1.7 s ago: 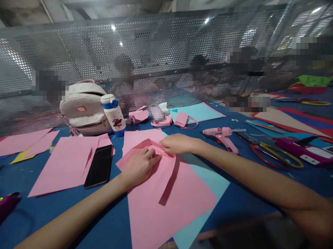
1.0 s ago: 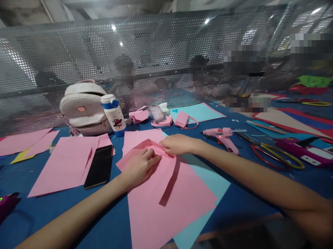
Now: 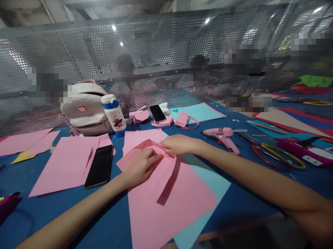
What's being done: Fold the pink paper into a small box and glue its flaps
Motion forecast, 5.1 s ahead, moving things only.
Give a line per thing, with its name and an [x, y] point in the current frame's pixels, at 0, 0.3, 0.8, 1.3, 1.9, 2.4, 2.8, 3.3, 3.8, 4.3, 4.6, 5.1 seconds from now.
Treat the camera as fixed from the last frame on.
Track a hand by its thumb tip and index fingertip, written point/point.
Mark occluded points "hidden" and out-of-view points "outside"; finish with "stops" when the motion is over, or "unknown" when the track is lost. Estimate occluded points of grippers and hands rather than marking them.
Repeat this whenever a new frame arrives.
folded pink paper box: [156, 169] [156, 169] [156, 170] [156, 170] [156, 170] [153, 166] [153, 166] [153, 166] [153, 167] [153, 164] [154, 166] [150, 165]
left hand: [153, 163]/[164, 157] [154, 163]/[164, 159] [153, 163]/[160, 162] [155, 163]/[161, 162] [155, 162]/[161, 161] [155, 151]/[158, 153] [154, 149]/[155, 152] [153, 147]/[153, 149] [152, 148]/[156, 147] [153, 140]/[153, 141] [157, 143]/[155, 137] outside

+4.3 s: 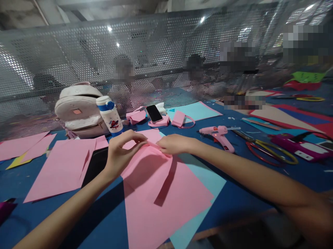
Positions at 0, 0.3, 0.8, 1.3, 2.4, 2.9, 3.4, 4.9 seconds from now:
folded pink paper box: [149, 165] [150, 166] [146, 165] [146, 166] [146, 145] [146, 142] [142, 146] [149, 144]
left hand: [147, 141]/[147, 141] [150, 143]/[149, 138] outside unknown
right hand: [163, 149]/[163, 151] [163, 149]/[164, 152] [163, 149]/[164, 152] [163, 149]/[164, 151] [163, 128]/[154, 121] [196, 155]/[188, 152] [221, 144]/[225, 146] [165, 139]/[157, 136]

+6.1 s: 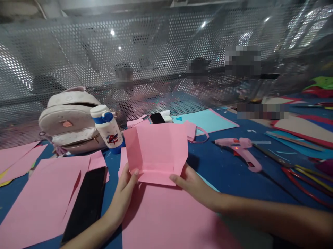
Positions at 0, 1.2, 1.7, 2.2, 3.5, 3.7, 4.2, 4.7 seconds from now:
folded pink paper box: [156, 154] [160, 157] [148, 152] [163, 156] [158, 157] [160, 158] [150, 162] [151, 163]
left hand: [138, 168]/[137, 157] [148, 174]/[143, 176] [141, 168]/[136, 187] [155, 178]/[152, 198] [155, 178]/[156, 195] [154, 178]/[159, 194] [163, 186]/[166, 189] [150, 176]/[148, 192]
right hand: [169, 173]/[163, 153] [176, 161]/[165, 154] unknown

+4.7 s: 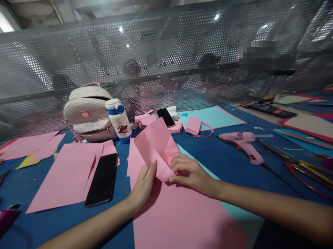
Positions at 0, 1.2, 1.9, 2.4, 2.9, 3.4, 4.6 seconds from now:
folded pink paper box: [158, 149] [163, 148] [177, 160] [177, 167] [176, 162] [172, 147] [178, 146]
left hand: [157, 159]/[155, 174] [159, 159]/[162, 166] [169, 169]/[179, 167] [185, 196]/[174, 155] [180, 187]/[173, 154] [176, 177]/[173, 156] [168, 171]/[171, 157]
right hand: [168, 181]/[175, 181] [169, 182]/[167, 173] [174, 167]/[171, 170] [177, 163]/[174, 166] [176, 160]/[182, 164] [169, 185]/[169, 175] [169, 170]/[168, 179]

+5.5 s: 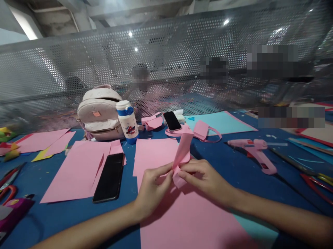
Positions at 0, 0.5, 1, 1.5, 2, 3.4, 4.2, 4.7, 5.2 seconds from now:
folded pink paper box: [182, 155] [184, 152] [183, 155] [181, 153] [185, 149] [180, 147] [171, 148] [174, 146] [183, 148]
left hand: [175, 170]/[184, 164] [178, 173]/[179, 175] [174, 175]/[179, 176] [172, 178]/[177, 180] [172, 176]/[180, 182] [182, 180]/[159, 144] [177, 173]/[160, 143] [178, 173]/[163, 143] [183, 183]/[168, 148]
right hand: [177, 172]/[184, 186] [180, 177]/[180, 177] [177, 171]/[183, 173] [179, 170]/[184, 170] [185, 170]/[180, 168] [182, 165]/[184, 169] [184, 166]/[182, 165] [181, 169]/[177, 168] [187, 173]/[177, 168]

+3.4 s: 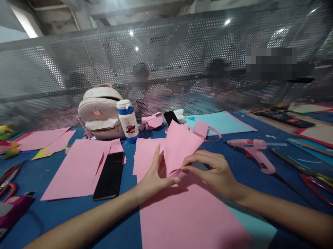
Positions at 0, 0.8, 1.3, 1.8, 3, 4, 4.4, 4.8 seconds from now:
folded pink paper box: [180, 147] [171, 147] [174, 145] [183, 148] [175, 148] [172, 163] [175, 169] [177, 173]
left hand: [182, 179]/[159, 143] [177, 172]/[160, 142] [178, 172]/[163, 143] [182, 181]/[168, 147] [179, 172]/[163, 145] [173, 163]/[169, 147] [176, 174]/[176, 152] [176, 175]/[177, 153]
right hand: [182, 164]/[183, 168] [184, 165]/[182, 164] [181, 168]/[176, 167] [187, 172]/[176, 167] [180, 172]/[176, 162] [180, 173]/[172, 159] [184, 167]/[170, 160] [184, 172]/[171, 161]

